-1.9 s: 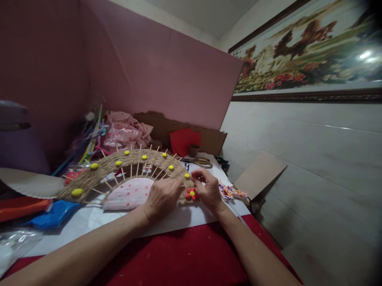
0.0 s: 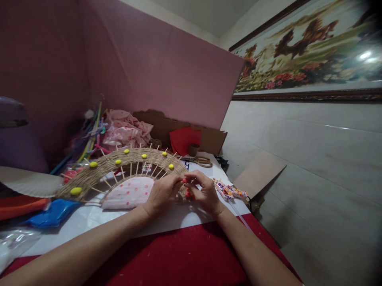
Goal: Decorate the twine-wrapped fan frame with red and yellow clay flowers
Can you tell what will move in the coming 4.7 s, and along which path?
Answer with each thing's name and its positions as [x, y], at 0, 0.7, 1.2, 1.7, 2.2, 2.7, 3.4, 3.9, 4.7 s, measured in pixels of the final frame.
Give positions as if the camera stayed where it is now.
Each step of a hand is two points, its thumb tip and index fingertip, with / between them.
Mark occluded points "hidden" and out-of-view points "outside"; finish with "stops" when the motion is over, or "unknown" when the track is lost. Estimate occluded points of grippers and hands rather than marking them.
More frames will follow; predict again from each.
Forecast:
left hand: [183, 182]/[184, 184] [183, 182]/[182, 185] [184, 184]/[182, 187] [181, 180]/[182, 186] [183, 183]/[185, 185] [181, 184]/[184, 186] [173, 182]/[179, 181] [177, 177]/[177, 186] [165, 147]/[158, 154]
right hand: [188, 184]/[184, 179] [187, 184]/[184, 183] [185, 185]/[183, 184] [186, 183]/[184, 183] [186, 184]/[182, 182] [186, 185]/[182, 182] [191, 178]/[188, 174] stops

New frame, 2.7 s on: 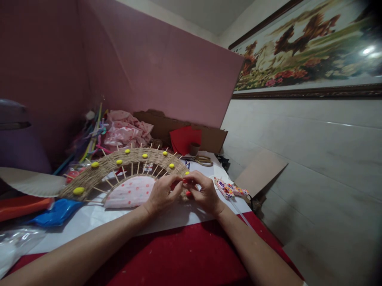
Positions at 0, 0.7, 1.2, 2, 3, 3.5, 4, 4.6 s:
small red clay petal: [183, 180] [188, 174] [190, 175] [190, 174] [193, 173] hidden hidden hidden
left hand: [181, 183]/[184, 185] [174, 181]/[179, 180] [178, 176]/[177, 185] [165, 146]/[159, 153] [135, 103]/[131, 109] [246, 188]/[231, 205] [216, 214]/[217, 224] [207, 224]/[206, 232]
right hand: [186, 183]/[182, 181] [191, 177]/[188, 173] [191, 177]/[189, 176] [191, 176]/[189, 178] [195, 172]/[192, 175] [200, 169]/[197, 172] [203, 163]/[199, 167] [193, 159]/[194, 163]

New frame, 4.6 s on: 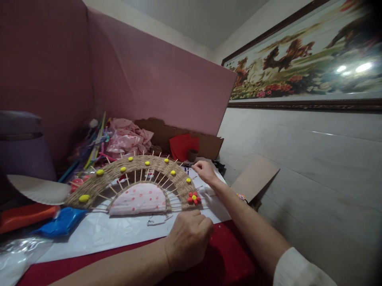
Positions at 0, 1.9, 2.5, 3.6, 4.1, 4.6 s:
twine-wrapped fan frame: [138, 170] [138, 170] [138, 170] [147, 171] stops
left hand: [209, 228]/[209, 236] [209, 224]/[208, 231] [209, 225]/[208, 233] [208, 221]/[206, 230] [206, 220]/[206, 227] [203, 208]/[205, 213]

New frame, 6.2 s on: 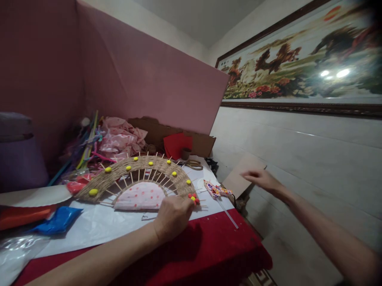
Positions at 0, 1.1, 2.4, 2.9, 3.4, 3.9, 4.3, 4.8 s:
twine-wrapped fan frame: [141, 170] [129, 167] [128, 164] stops
small red clay petal: hidden hidden [182, 177] [197, 163] [185, 168] [187, 166] [182, 170] [182, 173]
left hand: [191, 204]/[188, 210] [160, 199]/[158, 193] [169, 184]/[168, 171] [200, 233]/[191, 251] unknown
right hand: [233, 170]/[233, 168] [169, 163]/[172, 168] [183, 175]/[175, 176] [197, 161]/[195, 160] [184, 168]/[184, 166] [187, 166]/[183, 164] [181, 170]/[180, 171] [180, 176]/[181, 175]

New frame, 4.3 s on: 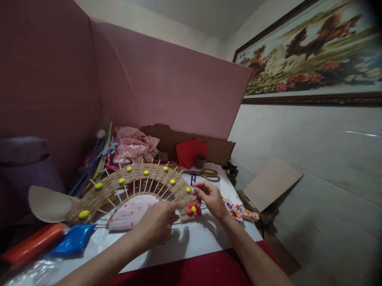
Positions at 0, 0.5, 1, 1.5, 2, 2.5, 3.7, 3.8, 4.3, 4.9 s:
left hand: [176, 215]/[184, 211] [172, 208]/[163, 218] [167, 206]/[169, 212] [167, 206]/[171, 204] [168, 207]/[171, 208] stops
right hand: [194, 188]/[193, 188] [192, 193]/[194, 193] [196, 189]/[193, 186] [196, 189]/[193, 189] [194, 189]/[192, 191] [194, 189]/[191, 191] [197, 189]/[193, 188] [199, 189]/[195, 189] [201, 193]/[193, 192] [199, 197]/[191, 195]

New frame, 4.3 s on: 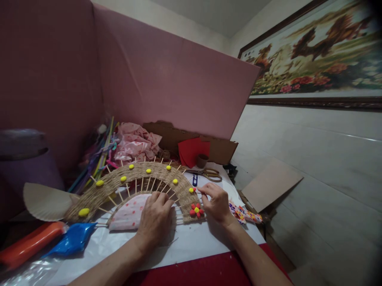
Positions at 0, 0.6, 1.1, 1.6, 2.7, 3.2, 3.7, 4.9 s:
left hand: [171, 206]/[173, 209] [171, 206]/[173, 208] [171, 207]/[174, 208] [171, 206]/[173, 208] [175, 208]/[177, 198] [180, 210]/[181, 210] [179, 212]/[175, 211] [178, 212]/[177, 210]
right hand: [204, 193]/[196, 192] [202, 197]/[194, 195] [195, 188]/[191, 189] [207, 194]/[192, 189] [197, 201]/[193, 205] [184, 215]/[179, 208] [181, 218]/[176, 214] [181, 216]/[178, 216]

